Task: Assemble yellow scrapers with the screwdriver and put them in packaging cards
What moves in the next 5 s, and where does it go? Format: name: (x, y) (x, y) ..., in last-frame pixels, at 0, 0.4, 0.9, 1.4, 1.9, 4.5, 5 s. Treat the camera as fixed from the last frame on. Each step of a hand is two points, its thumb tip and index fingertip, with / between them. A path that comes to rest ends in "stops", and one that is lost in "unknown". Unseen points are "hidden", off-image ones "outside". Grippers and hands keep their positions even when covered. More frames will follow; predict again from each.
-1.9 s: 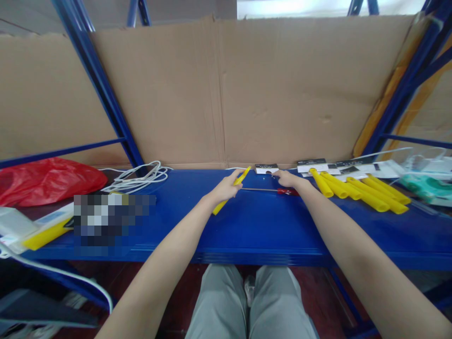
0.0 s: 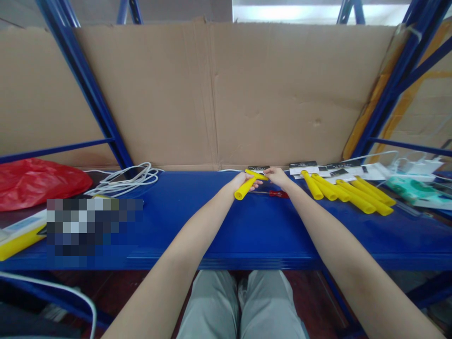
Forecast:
yellow scraper: (248, 186) (241, 185) (223, 188) (240, 184) stops
left hand: (253, 177)/(259, 177) (249, 175)/(253, 172) (233, 183)/(238, 167) (235, 190)/(246, 180) (236, 191)/(247, 182) (236, 193)/(246, 183) (236, 192)/(242, 182)
right hand: (266, 175)/(261, 172) (263, 175)/(258, 174) (267, 183)/(256, 185) (266, 183)/(255, 182) (250, 181)/(251, 185) (276, 179)/(273, 180) (249, 182)/(244, 177)

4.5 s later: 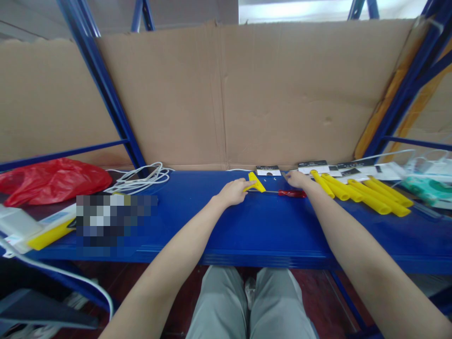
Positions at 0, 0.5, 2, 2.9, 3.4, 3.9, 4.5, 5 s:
yellow scraper: (249, 186) (249, 186) (248, 185) (245, 185) (246, 185) (246, 183) (252, 177) (239, 177)
small yellow clamp plate: hidden (252, 176) (261, 170) (257, 181) (259, 181) stops
left hand: (245, 191)/(255, 182) (245, 191)/(250, 181) (244, 190)/(251, 181) (241, 190)/(247, 181) (241, 190)/(248, 181) (242, 188)/(248, 178) (248, 189)/(254, 173) (238, 186)/(240, 176)
right hand: (285, 179)/(282, 179) (257, 182)/(252, 177) (264, 173)/(262, 175) (266, 186)/(254, 187) (266, 186)/(255, 185) (262, 177)/(255, 180) (270, 165)/(268, 164) (271, 168)/(269, 167)

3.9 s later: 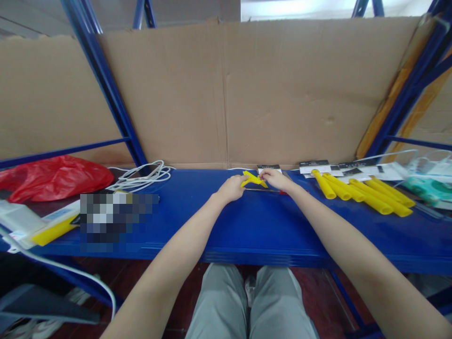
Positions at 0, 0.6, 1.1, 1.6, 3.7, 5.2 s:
yellow scraper: (247, 182) (253, 176) (240, 175) (243, 176) hidden (251, 181)
red-handled screwdriver: (278, 191) (278, 191) (278, 191) (278, 191) (290, 194) (297, 194)
right hand: (263, 176)/(256, 179) (272, 164)/(269, 163) (272, 167)/(270, 166) (271, 182)/(270, 186) (290, 196)/(284, 194) (316, 183)/(317, 179)

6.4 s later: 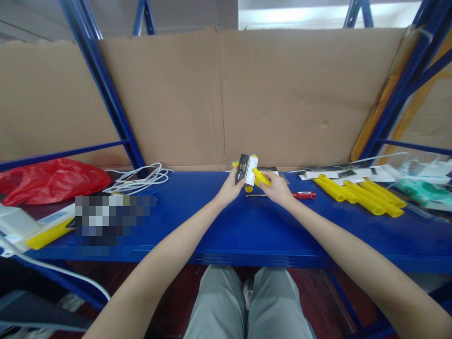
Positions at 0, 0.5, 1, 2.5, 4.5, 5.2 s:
yellow scraper: (257, 175) (254, 178) (253, 186) (234, 181) (217, 177) (216, 189)
black and white packaging card: (246, 169) (251, 177) (243, 179) (242, 183) (238, 194) (273, 166)
left hand: (248, 178)/(243, 162) (249, 175)/(253, 175) (238, 171)/(244, 174) (234, 172)/(229, 165) (213, 170)/(209, 165) (223, 178)/(218, 170)
right hand: (260, 183)/(257, 173) (256, 185)/(256, 171) (251, 183)/(253, 171) (258, 183)/(256, 185) (251, 189)/(255, 192) (282, 164)/(285, 154)

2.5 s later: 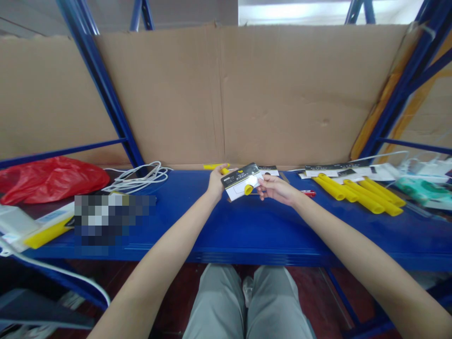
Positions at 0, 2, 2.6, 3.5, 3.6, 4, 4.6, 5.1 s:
yellow scraper: (234, 180) (217, 176) (217, 188) stops
black and white packaging card: (242, 182) (237, 192) (272, 165) (269, 171) (269, 171) (268, 172) (265, 172) (264, 170)
left hand: (234, 171)/(228, 163) (212, 169)/(209, 163) (223, 176)/(218, 169) (225, 177)/(225, 171) stops
right hand: (258, 181)/(256, 183) (251, 187)/(255, 191) (281, 163)/(285, 152) (275, 168)/(275, 168) (275, 169)/(275, 168) (275, 171)/(277, 170) (267, 173)/(273, 170) (270, 174)/(278, 168)

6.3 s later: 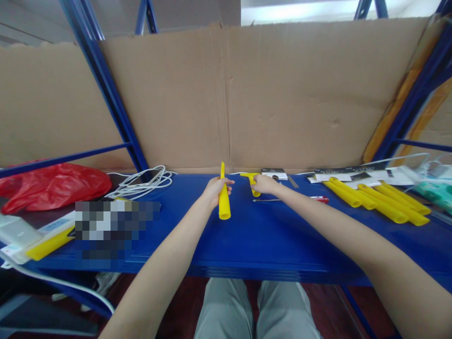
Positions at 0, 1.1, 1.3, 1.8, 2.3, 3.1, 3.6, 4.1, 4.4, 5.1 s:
red-handled screwdriver: (307, 200) (307, 200) (298, 201) (299, 202) (297, 204) (294, 195) (294, 193) (291, 193) (290, 193) (286, 193)
left hand: (232, 183)/(231, 179) (232, 185)/(235, 182) (232, 184)/(235, 182) (237, 186)/(237, 185) (238, 191)/(237, 191) (237, 192)/(237, 191) (237, 191)/(237, 192) (238, 192)/(237, 191) (238, 191)/(238, 191) (234, 191)/(234, 190)
right hand: (252, 185)/(254, 185) (298, 189)/(297, 192) (304, 196)/(309, 200) (306, 203)/(308, 202) (301, 205)/(304, 204) (297, 197)/(297, 195) (293, 193)/(294, 193) (292, 193)/(292, 193) (293, 193)/(292, 193) (288, 193)/(287, 192)

